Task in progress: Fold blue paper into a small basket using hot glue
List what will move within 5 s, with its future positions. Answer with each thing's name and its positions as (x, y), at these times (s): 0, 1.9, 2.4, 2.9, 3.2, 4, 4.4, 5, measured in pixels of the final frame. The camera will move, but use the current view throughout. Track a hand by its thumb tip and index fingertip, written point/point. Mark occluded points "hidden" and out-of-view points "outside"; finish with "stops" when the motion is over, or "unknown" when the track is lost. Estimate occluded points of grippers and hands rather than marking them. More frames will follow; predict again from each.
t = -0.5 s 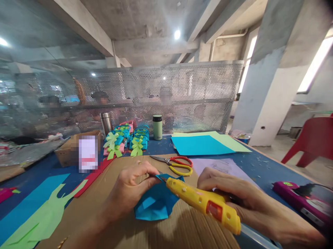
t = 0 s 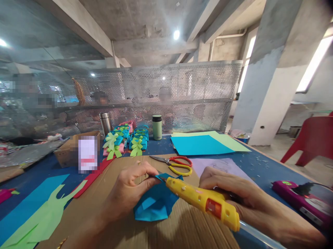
folded blue paper basket: (156, 201) (155, 204) (155, 219) (149, 220) (147, 214) (133, 218) (148, 189) (150, 184)
yellow hot glue gun: (203, 200) (218, 164) (210, 157) (225, 173) (220, 174) (223, 178) stops
left hand: (161, 178)/(160, 180) (159, 173)/(155, 172) (160, 172)/(158, 175) (160, 183)/(160, 177) (154, 184)/(158, 174) (145, 178)/(153, 171) (149, 188)/(155, 178) (149, 193)/(147, 192)
right hand: (214, 204)/(197, 193) (223, 178)/(209, 175) (202, 172)/(201, 169) (229, 182)/(228, 174) (228, 181)/(225, 175) (153, 197)/(152, 203) (162, 186)/(161, 194) (155, 192)/(156, 194)

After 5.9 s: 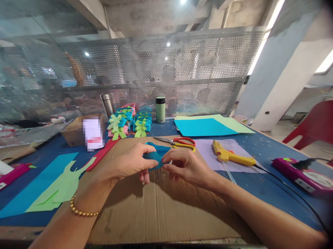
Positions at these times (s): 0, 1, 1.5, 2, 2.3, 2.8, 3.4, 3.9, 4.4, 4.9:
folded blue paper basket: (157, 155) (157, 154) (160, 150) (165, 146) (165, 147) (165, 149) stops
left hand: (161, 165)/(160, 166) (161, 163)/(160, 165) (157, 151)/(159, 145) (160, 151)/(162, 149) (159, 151)/(160, 155) (163, 152)/(166, 156) (163, 153)/(167, 156) (164, 152)/(166, 159) (163, 155)/(165, 154) (163, 154)/(165, 159)
right hand: (162, 167)/(163, 168) (163, 169)/(163, 169) (165, 158)/(168, 165) (170, 148)/(171, 157) (169, 150)/(169, 157) (169, 153)/(172, 159) (170, 154)/(173, 160) (169, 157)/(172, 149) (169, 157)/(173, 153) (172, 158)/(173, 153)

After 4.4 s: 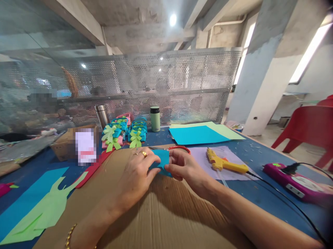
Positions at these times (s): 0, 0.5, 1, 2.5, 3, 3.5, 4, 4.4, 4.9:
folded blue paper basket: (161, 160) (161, 160) (161, 163) (163, 189) (157, 185) (150, 180) (151, 176) (148, 170) (152, 171)
yellow hot glue gun: (221, 163) (221, 163) (221, 163) (221, 163) (221, 163) (214, 162) (221, 154) (195, 137) (197, 155)
left hand: (157, 166)/(160, 165) (157, 165)/(159, 171) (158, 166)/(163, 169) (160, 164)/(162, 166) (156, 159)/(158, 156) (152, 156)/(155, 157) (150, 153)/(154, 155) (148, 151)/(153, 152) (150, 153)/(155, 155)
right hand: (163, 168)/(167, 164) (165, 169)/(167, 165) (165, 172)/(160, 157) (167, 165)/(165, 169) (166, 160)/(160, 158) (225, 166)/(221, 163) (225, 158)/(221, 158) (205, 144)/(195, 158) (208, 160)/(189, 168)

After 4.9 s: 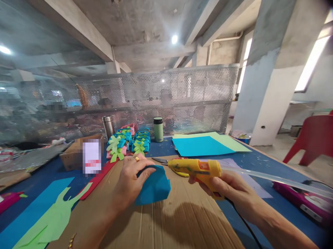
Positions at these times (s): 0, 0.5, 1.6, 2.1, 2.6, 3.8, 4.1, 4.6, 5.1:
folded blue paper basket: (154, 185) (155, 186) (157, 186) (159, 185) (160, 185) (154, 194) (152, 184) (151, 174) (145, 180)
yellow hot glue gun: (198, 170) (197, 173) (193, 183) (196, 183) (201, 181) (233, 158) (228, 171) (225, 175) (229, 178)
left hand: (152, 166)/(157, 169) (153, 168)/(158, 170) (155, 168)/(159, 171) (154, 168)/(159, 171) (155, 169)/(160, 171) (148, 166)/(148, 164) (146, 163)/(146, 164) (145, 161)/(146, 167) (158, 200)/(165, 190)
right hand: (209, 176)/(191, 183) (206, 180)/(191, 185) (208, 196)/(198, 195) (212, 196)/(204, 196) (219, 197)/(206, 196) (239, 168)/(234, 168) (233, 177)/(232, 176) (233, 182)/(227, 170) (153, 225)/(146, 220)

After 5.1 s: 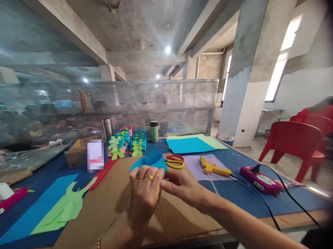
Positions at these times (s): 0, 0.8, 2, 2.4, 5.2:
folded blue paper basket: (151, 163) (156, 195) (167, 200) (167, 198) (164, 197)
left hand: (160, 176)/(165, 169) (138, 166)/(145, 171) (160, 191)/(158, 198) (153, 186)/(159, 197) (157, 186)/(163, 190)
right hand: (159, 183)/(153, 186) (167, 179)/(171, 184) (170, 194)/(166, 196) (172, 192)/(171, 198) unknown

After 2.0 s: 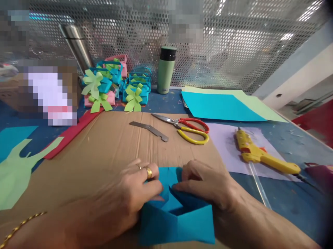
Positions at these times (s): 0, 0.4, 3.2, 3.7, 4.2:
left hand: (163, 188)/(158, 193) (151, 182)/(161, 197) (160, 183)/(169, 185) unknown
right hand: (182, 199)/(173, 202) (187, 197)/(183, 206) unknown

